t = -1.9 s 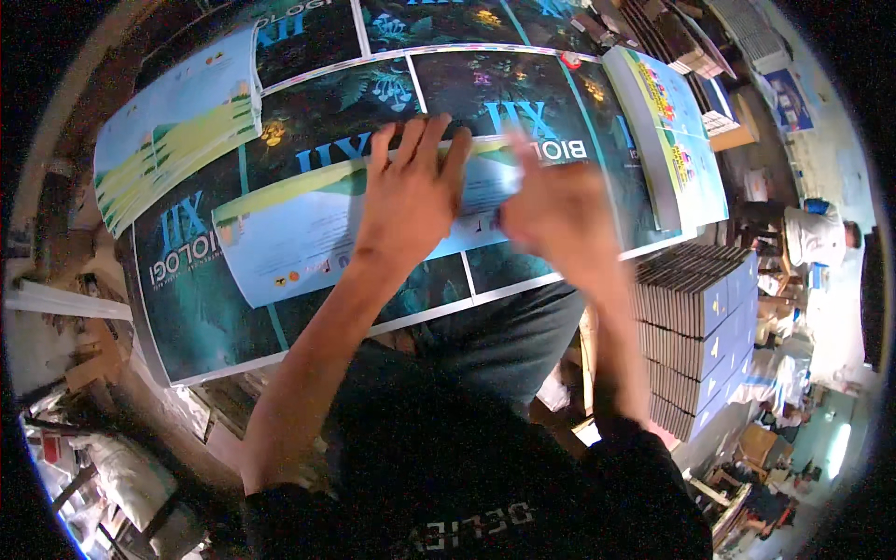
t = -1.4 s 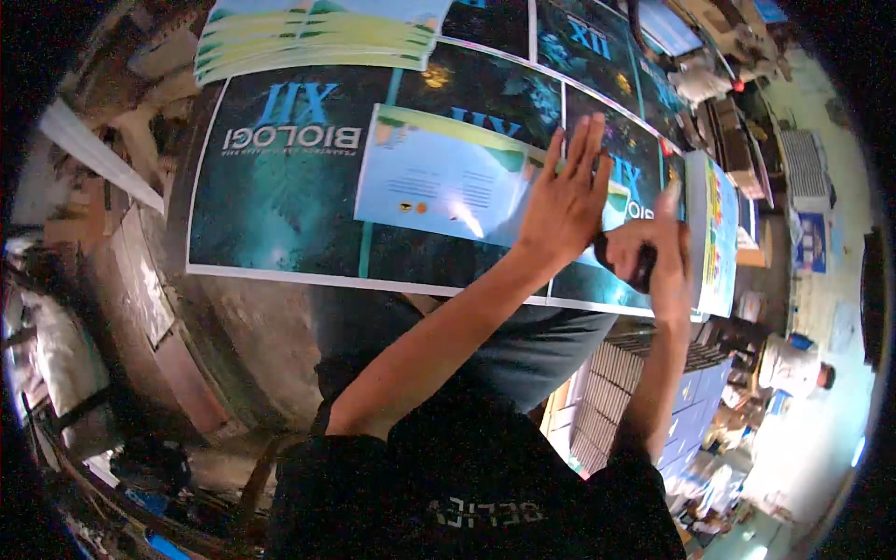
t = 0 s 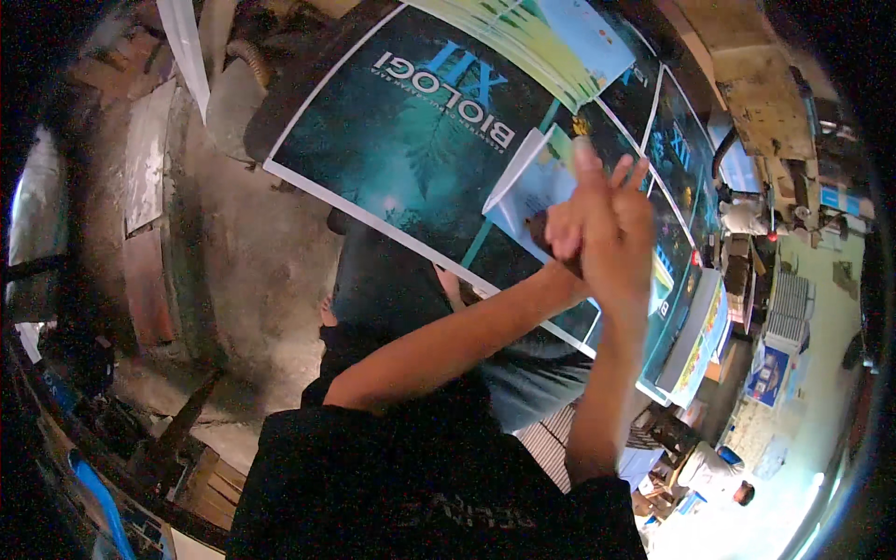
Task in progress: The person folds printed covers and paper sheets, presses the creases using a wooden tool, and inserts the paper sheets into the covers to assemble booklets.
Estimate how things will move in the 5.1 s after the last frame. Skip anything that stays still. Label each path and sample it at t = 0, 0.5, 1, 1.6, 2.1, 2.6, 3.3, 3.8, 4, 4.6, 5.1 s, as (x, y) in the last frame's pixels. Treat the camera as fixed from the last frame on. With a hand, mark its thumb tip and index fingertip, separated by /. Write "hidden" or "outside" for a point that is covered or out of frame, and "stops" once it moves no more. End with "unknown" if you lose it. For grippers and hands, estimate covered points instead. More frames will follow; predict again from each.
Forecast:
dark wooden creasing tool: (552, 234) (501, 221) (612, 285) (665, 322) (676, 333) stops
bundle of blue printed covers: (574, 217) (571, 228) (590, 233) (602, 250) (602, 250) (600, 255) (615, 256) (729, 307) (754, 312) (735, 206) (618, 252)
left hand: (641, 243)/(657, 187) (628, 232)/(637, 182) (632, 234)/(635, 188) (538, 217)/(511, 130) (469, 258)/(451, 196) (464, 255)/(435, 157) (478, 199)/(465, 147) (584, 183)/(660, 27) (650, 284)/(697, 208) (658, 201)/(658, 156) (527, 169)/(523, 156)
right hand: (593, 160)/(571, 226) (552, 131)/(525, 167) (544, 161)/(537, 172) (695, 309)/(679, 315) (606, 333)/(652, 330) (621, 329)/(662, 308) (630, 325)/(660, 321) (707, 359)/(733, 351) (735, 351)/(760, 355) (679, 277)/(741, 262) (672, 271)/(654, 241)

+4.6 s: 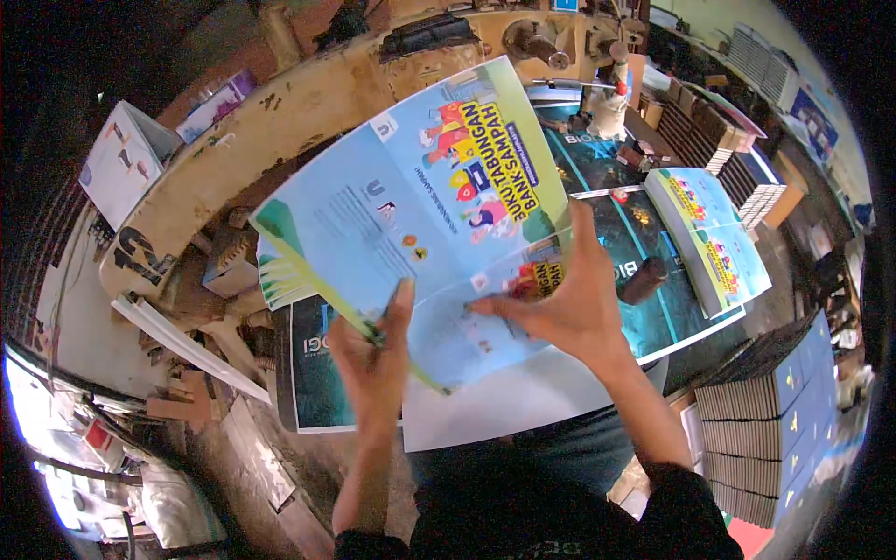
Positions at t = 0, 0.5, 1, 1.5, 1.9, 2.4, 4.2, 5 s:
bundle of blue printed covers: (427, 238) (457, 336) (328, 232) (345, 223) (324, 236) (333, 238) stops
bundle of blue printed covers: hidden hidden hidden hidden hidden (711, 223) (753, 155) (471, 346)
left hand: (410, 301)/(385, 282) (377, 350)/(381, 338) (308, 247)/(311, 251) (349, 231)/(324, 222) (387, 210)/(356, 187) (472, 380)/(466, 355) (500, 375)/(470, 339) (385, 370)/(373, 348)
right hand: (481, 310)/(543, 206) (514, 290)/(506, 277) (561, 284)/(537, 295) (624, 349)/(621, 348) (693, 306)/(694, 299) (708, 274)/(719, 277) (803, 211)/(795, 185) (576, 352)/(583, 315)

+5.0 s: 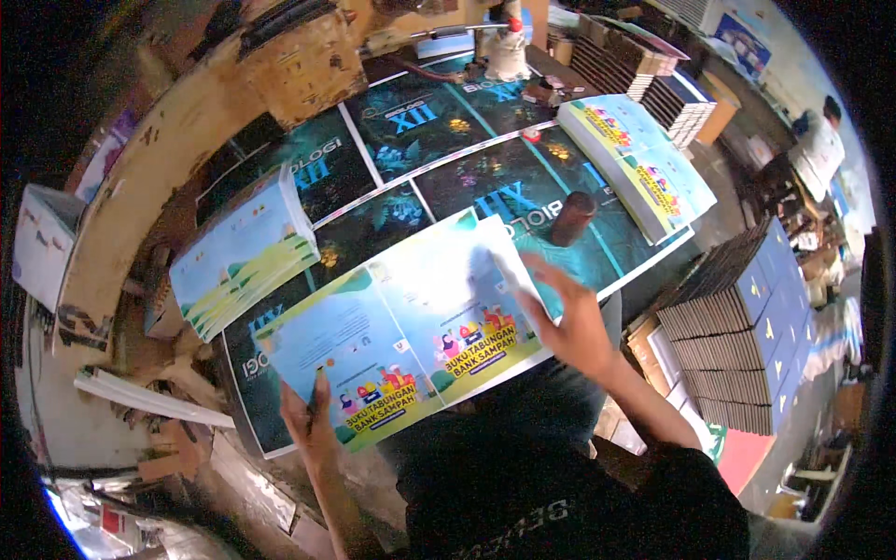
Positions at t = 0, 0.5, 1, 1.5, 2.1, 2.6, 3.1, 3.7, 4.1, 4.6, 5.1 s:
bundle of blue printed covers: (403, 329) (424, 341) (447, 315) (446, 337) (411, 324) (444, 355) (442, 358) (443, 360) (439, 358) (444, 358) (421, 316)
left hand: (326, 374)/(310, 353) (327, 397)/(310, 383) (352, 341)/(345, 335) (351, 370)/(318, 352) (320, 393)/(299, 377) (367, 429)/(333, 398) (400, 463)/(369, 408) (370, 453)/(357, 409) (378, 446)/(352, 406) (355, 415)/(344, 399) (363, 375)/(317, 347)
right hand: (517, 311)/(516, 270) (538, 299)/(534, 291) (557, 272)/(555, 262) (549, 299)/(548, 287) (565, 308)/(564, 300) (543, 334)/(542, 330) (564, 391)/(540, 324) (577, 369)/(533, 324) (576, 364)/(531, 315) (550, 332)/(536, 305) (496, 307)/(511, 263)

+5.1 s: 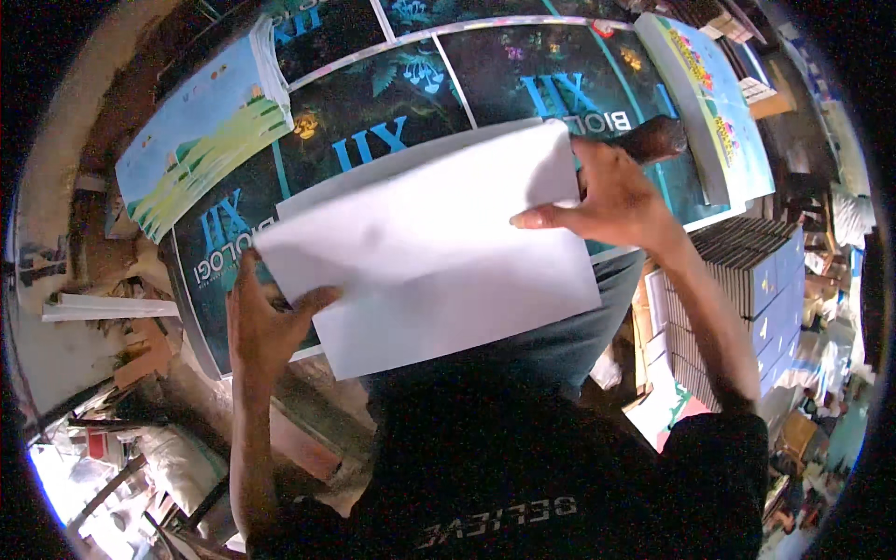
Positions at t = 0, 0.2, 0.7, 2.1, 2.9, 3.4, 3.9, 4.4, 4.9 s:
dark wooden creasing tool: (650, 140) (650, 140) (650, 140) (414, 263) (514, 228) (538, 221) (573, 213) (285, 374) (358, 284)
bundle of blue printed covers: (420, 217) (421, 211) (419, 211) (413, 224) (415, 218) (423, 213) (410, 214) (358, 239) (416, 216)
left hand: (336, 287)/(280, 247) (335, 279)/(256, 217) (418, 169)/(383, 116) (439, 183)/(379, 121) (479, 150)/(445, 105) (512, 152)/(492, 104) (514, 145)/(485, 103) (493, 188)/(490, 110) (475, 157)/(420, 123)
right hand: (523, 223)/(547, 169) (514, 218)/(542, 159) (515, 223)/(530, 157) (387, 232)/(395, 227) (500, 142)/(545, 236) (531, 145)/(562, 226) (590, 149)/(597, 213) (284, 392)/(264, 346) (303, 250)/(352, 254)

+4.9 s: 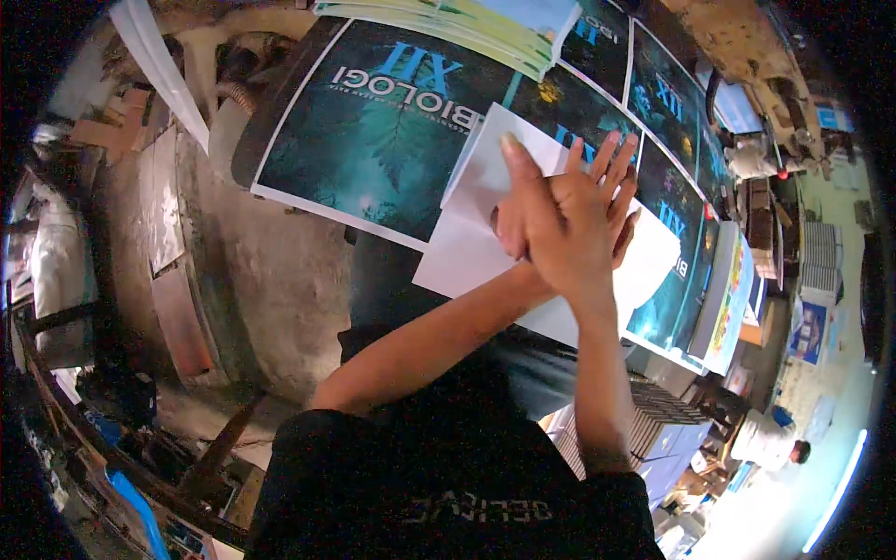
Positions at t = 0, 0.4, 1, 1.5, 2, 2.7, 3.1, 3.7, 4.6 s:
dark wooden creasing tool: (501, 224) (616, 256) (705, 290) (699, 282) stops
bundle of blue printed covers: (560, 217) (559, 216) (610, 218) (536, 227) (627, 212) (573, 202) (575, 204) (567, 242) (600, 254)
creased white sheet: (469, 266) (469, 266) (469, 266) (469, 266) (469, 266) (469, 266) (469, 266) (518, 269) hidden
left hand: (630, 221)/(631, 176) (631, 223)/(624, 170) (590, 236)/(573, 111) (450, 235)/(419, 151) (426, 177)/(420, 107) (485, 194)/(498, 142) (504, 183)/(492, 153) (487, 193)/(476, 148) (448, 168)/(424, 126)
right hand: (520, 164)/(522, 201) (441, 131)/(457, 185) (738, 277)/(729, 270) (693, 349)/(717, 301) (679, 313)/(697, 278) (630, 251)/(638, 218) (620, 242)/(640, 243) (630, 274)/(650, 255) (656, 308)/(666, 303)

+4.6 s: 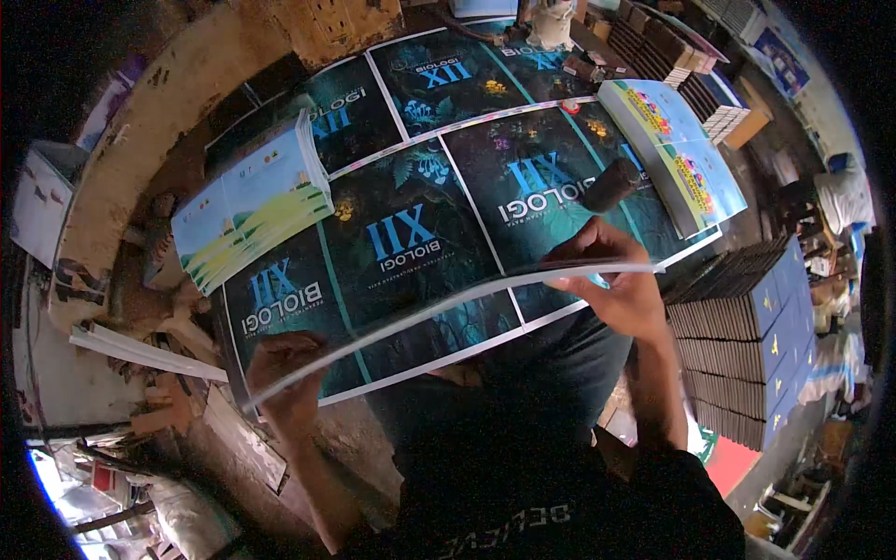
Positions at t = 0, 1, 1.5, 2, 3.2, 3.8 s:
bundle of blue printed covers: (448, 301) (449, 276) (450, 294) (443, 310) (449, 314) (448, 318)
left hand: (313, 349)/(285, 336) (328, 343)/(309, 335) (333, 340)/(322, 336) (367, 337)/(356, 334) (350, 408)/(361, 360) (366, 391)/(348, 358)
right hand: (554, 278)/(566, 260) (553, 262)/(559, 242) (557, 274)/(566, 251) (524, 281)/(526, 261) (582, 321)/(547, 294) (562, 326)/(549, 279)

